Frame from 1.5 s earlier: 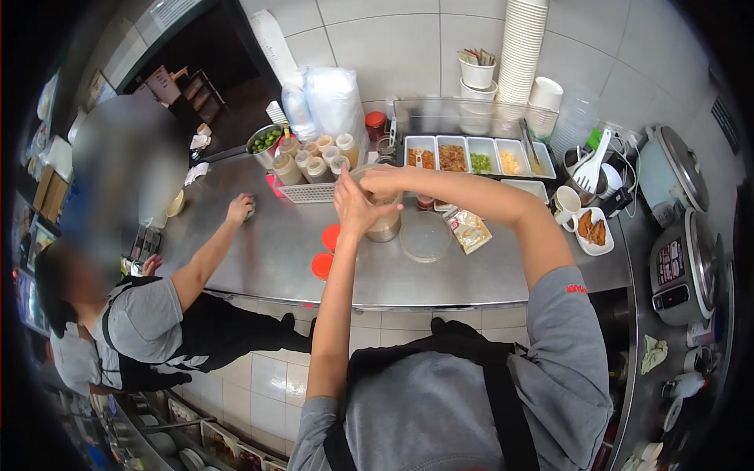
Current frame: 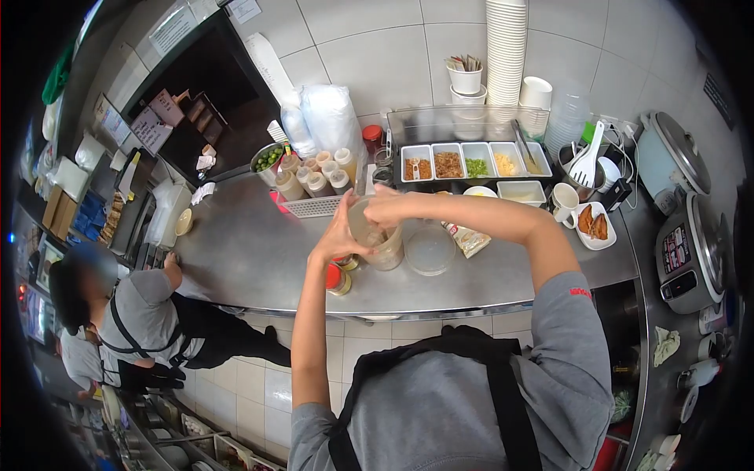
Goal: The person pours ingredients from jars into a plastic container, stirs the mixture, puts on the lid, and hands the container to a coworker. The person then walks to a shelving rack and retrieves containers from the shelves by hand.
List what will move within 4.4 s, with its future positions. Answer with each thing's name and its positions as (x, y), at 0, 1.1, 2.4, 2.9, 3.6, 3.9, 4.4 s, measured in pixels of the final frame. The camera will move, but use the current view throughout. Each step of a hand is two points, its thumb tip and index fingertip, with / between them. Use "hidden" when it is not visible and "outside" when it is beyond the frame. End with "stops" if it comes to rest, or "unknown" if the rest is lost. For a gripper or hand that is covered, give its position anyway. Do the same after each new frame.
clear plastic container of beige mixture: (378, 235) (381, 252) (379, 251) (382, 254) (374, 266) (381, 256) (383, 260)
left hand: (373, 251)/(351, 188) (396, 262)/(341, 214) (394, 263)/(341, 212) (399, 264)/(342, 214) (397, 251)/(333, 217) (399, 252)/(339, 215) (401, 253)/(340, 214)
right hand: (382, 227)/(382, 224) (381, 237)/(387, 234) (381, 237)/(387, 233) (380, 232)/(381, 229) (376, 247)/(376, 247) (368, 236)/(370, 233) (365, 247)/(369, 243)

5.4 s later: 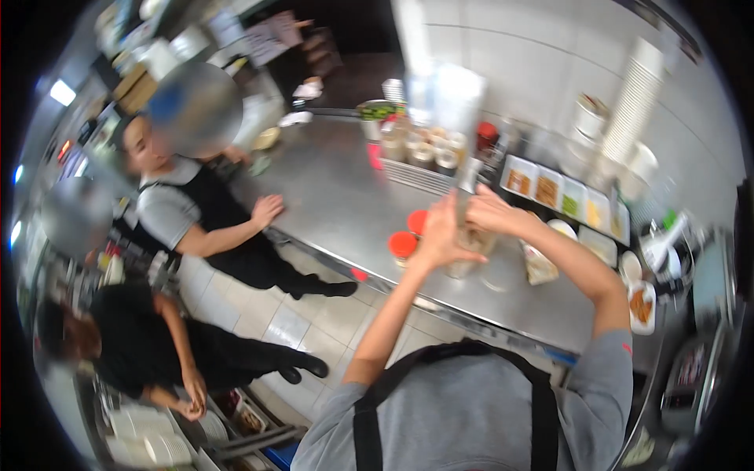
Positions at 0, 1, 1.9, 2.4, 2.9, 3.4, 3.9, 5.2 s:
right hand: (469, 228)/(475, 226) (462, 228)/(463, 223) (466, 227)/(470, 225) (468, 225)/(470, 221) (466, 224)/(469, 221) (472, 237)/(471, 233) (469, 224)/(471, 220) (458, 219)/(462, 219)

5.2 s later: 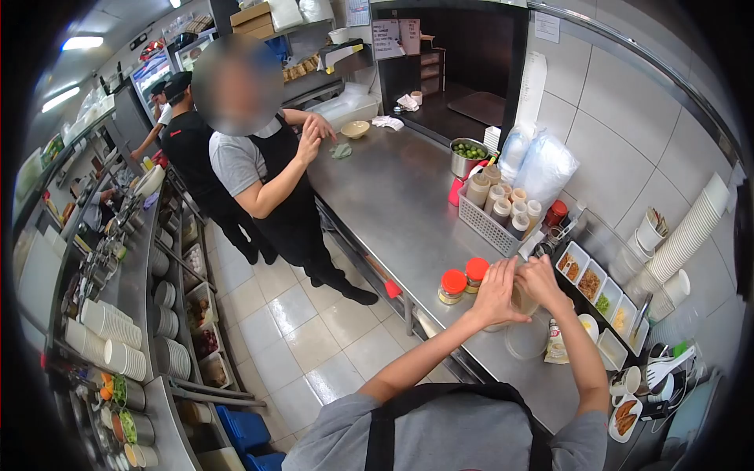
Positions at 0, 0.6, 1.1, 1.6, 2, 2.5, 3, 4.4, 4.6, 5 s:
right hand: (516, 280)/(519, 281) (514, 290)/(516, 289) (513, 289)/(516, 290) (511, 293)/(512, 290) (514, 284)/(517, 282) (513, 290)/(516, 289) (513, 303)/(515, 302) (511, 292)/(514, 290) (532, 289)/(537, 286) (521, 299)/(520, 296)

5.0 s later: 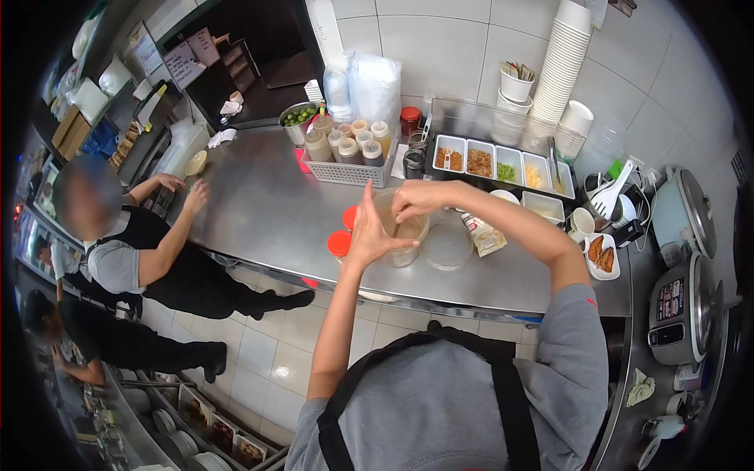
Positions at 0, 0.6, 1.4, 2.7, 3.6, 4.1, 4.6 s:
metal stirring spoon: (396, 226) (387, 212) (399, 209) hidden (404, 220) hidden hidden
right hand: (404, 222)/(403, 219) (398, 199)/(401, 194) (404, 193)/(406, 189) (403, 225)/(405, 222) (403, 215)/(406, 212) (394, 218)/(393, 215) (399, 227)/(398, 223)

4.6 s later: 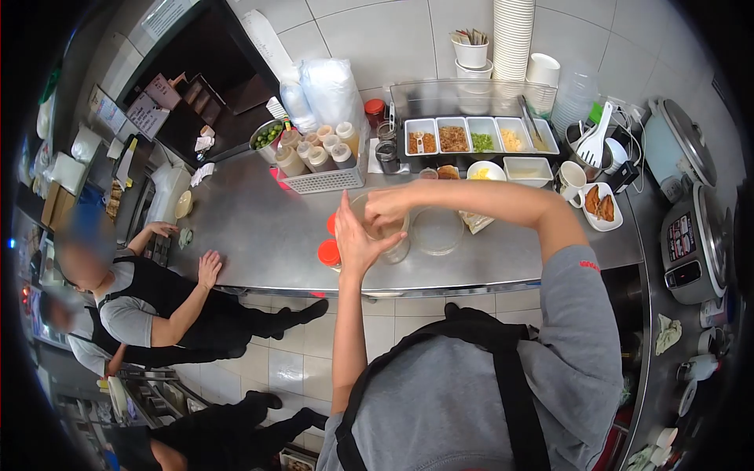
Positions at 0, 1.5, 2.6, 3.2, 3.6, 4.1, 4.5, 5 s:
round clear plastic lid: (437, 231) (437, 231) (437, 231) (437, 234) (436, 238) (453, 233) (395, 199) (370, 226)
left hand: (401, 235)/(344, 193) (400, 235)/(339, 193) (401, 235)/(343, 192) (435, 267)/(438, 256) (437, 262)/(437, 259) (451, 262)/(450, 259) (380, 231)/(381, 230) (376, 261)/(344, 239)
right hand: (379, 225)/(377, 220) (380, 221)/(382, 215) (379, 223)/(381, 217) (361, 233)/(367, 225) (363, 229)/(367, 222) (369, 227)/(371, 220) (355, 164)/(337, 147) (403, 253)/(347, 228)

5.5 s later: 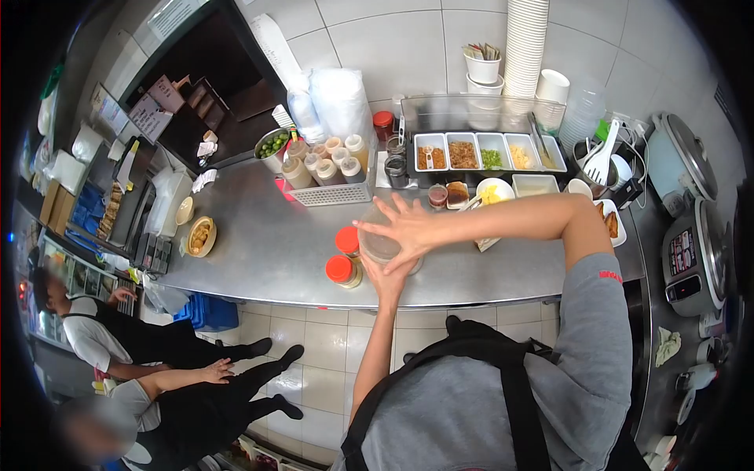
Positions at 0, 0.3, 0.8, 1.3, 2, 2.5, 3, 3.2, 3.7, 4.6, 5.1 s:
clear plastic container of beige mixture: (389, 245) (405, 251) (408, 250) (415, 257) (596, 325) (633, 305) (628, 307) (626, 307) (618, 305) hidden hidden
round clear plastic lid: (385, 237) (399, 243) (401, 237) (404, 234) (598, 323) (634, 304) (633, 306) (630, 304) (622, 303) hidden hidden
left hand: (412, 257)/(362, 234) (419, 263)/(379, 230) (411, 265)/(384, 222) (413, 273)/(398, 236) (581, 344)/(605, 304) (616, 313)/(634, 285) (615, 298)/(635, 276) (616, 290)/(636, 266) (617, 287)/(634, 267) (617, 285)/(632, 267) (617, 288)/(631, 274)
right hand: (398, 274)/(359, 232) (414, 274)/(368, 243) (406, 279)/(377, 224) (426, 250)/(445, 232) (611, 340)/(606, 346) (642, 319)/(636, 328) (638, 317)/(629, 322) (636, 314)/(627, 318) (626, 309)/(620, 314) (624, 290)/(623, 291) (645, 324)/(643, 333)

